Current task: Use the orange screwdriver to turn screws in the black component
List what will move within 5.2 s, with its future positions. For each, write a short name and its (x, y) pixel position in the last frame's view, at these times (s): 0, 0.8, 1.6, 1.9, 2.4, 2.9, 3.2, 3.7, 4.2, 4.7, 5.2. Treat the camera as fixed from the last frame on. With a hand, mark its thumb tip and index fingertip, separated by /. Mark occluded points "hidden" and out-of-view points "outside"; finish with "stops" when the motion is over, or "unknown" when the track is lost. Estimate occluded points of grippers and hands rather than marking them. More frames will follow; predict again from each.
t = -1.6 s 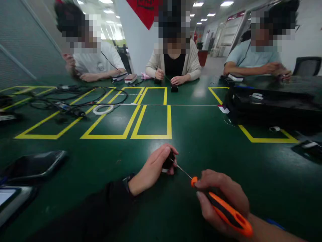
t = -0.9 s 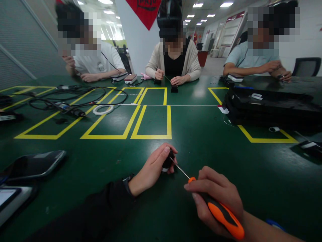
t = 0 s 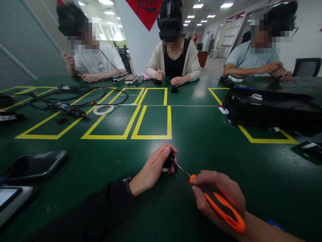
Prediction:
orange and black screwdriver: (212, 198) (212, 202) (208, 205) (212, 201) (213, 194) (212, 194) (213, 196) (212, 201) (209, 204) (209, 200) (209, 203)
right hand: (197, 187)/(195, 182) (195, 195)/(191, 187) (194, 200)/(192, 201) (194, 190)/(192, 181) (200, 191)/(196, 180) (199, 191)/(196, 181) (199, 194)/(194, 189) (197, 202)/(191, 187) (194, 208)/(185, 192) (197, 202)/(188, 193) (198, 209)/(188, 195)

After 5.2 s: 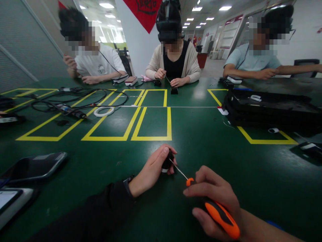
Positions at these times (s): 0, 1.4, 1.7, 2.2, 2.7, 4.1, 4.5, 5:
orange and black screwdriver: (209, 204) (209, 202) (213, 190) (211, 190) (213, 191) (211, 197) stops
right hand: (197, 209)/(188, 196) (195, 198)/(190, 196) (200, 191)/(194, 177) (200, 191)/(192, 179) (200, 192)/(194, 181) (200, 193)/(198, 188) (199, 195)/(196, 186) (201, 196)/(197, 185)

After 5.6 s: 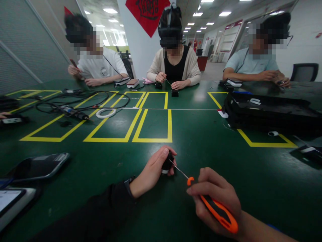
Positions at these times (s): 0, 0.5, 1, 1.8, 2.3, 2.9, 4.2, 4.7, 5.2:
orange and black screwdriver: (208, 200) (210, 200) (210, 201) (209, 198) (209, 200) (210, 200) (212, 201) (215, 200) (214, 203)
right hand: (197, 199)/(191, 195) (196, 199)/(190, 190) (197, 197)/(191, 189) (198, 198)/(193, 191) (195, 197)/(191, 192) (197, 198)/(191, 189) (199, 197)/(194, 190) (199, 192)/(195, 181) (202, 195)/(197, 193)

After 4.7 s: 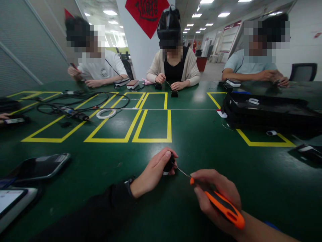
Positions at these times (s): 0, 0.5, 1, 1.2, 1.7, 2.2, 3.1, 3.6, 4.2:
right hand: (197, 190)/(193, 179) (199, 193)/(194, 190) (199, 194)/(194, 191) (197, 197)/(191, 195) (198, 198)/(191, 196) (199, 198)/(192, 196) (198, 198)/(194, 195) (199, 199)/(192, 195) (197, 197)/(191, 194)

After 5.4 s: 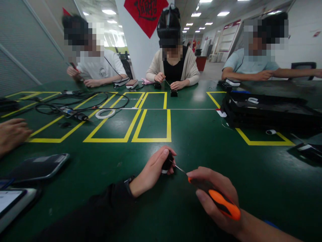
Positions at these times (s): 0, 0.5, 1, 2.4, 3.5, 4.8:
orange and black screwdriver: (209, 192) (210, 194) (206, 199) (184, 162) (191, 164) (191, 164)
small black component: (168, 162) (168, 162) (168, 162) (153, 150) (160, 153) (158, 152)
left hand: (168, 149)/(176, 155) (168, 150)/(176, 155) (168, 150)/(176, 154) (162, 146)/(161, 145) (169, 155)/(166, 151) (169, 154)/(166, 148)
right hand: (200, 194)/(191, 181) (197, 195)/(191, 182) (196, 199)/(189, 196) (185, 164)/(180, 165) (190, 168)/(188, 160) (193, 166)/(186, 161)

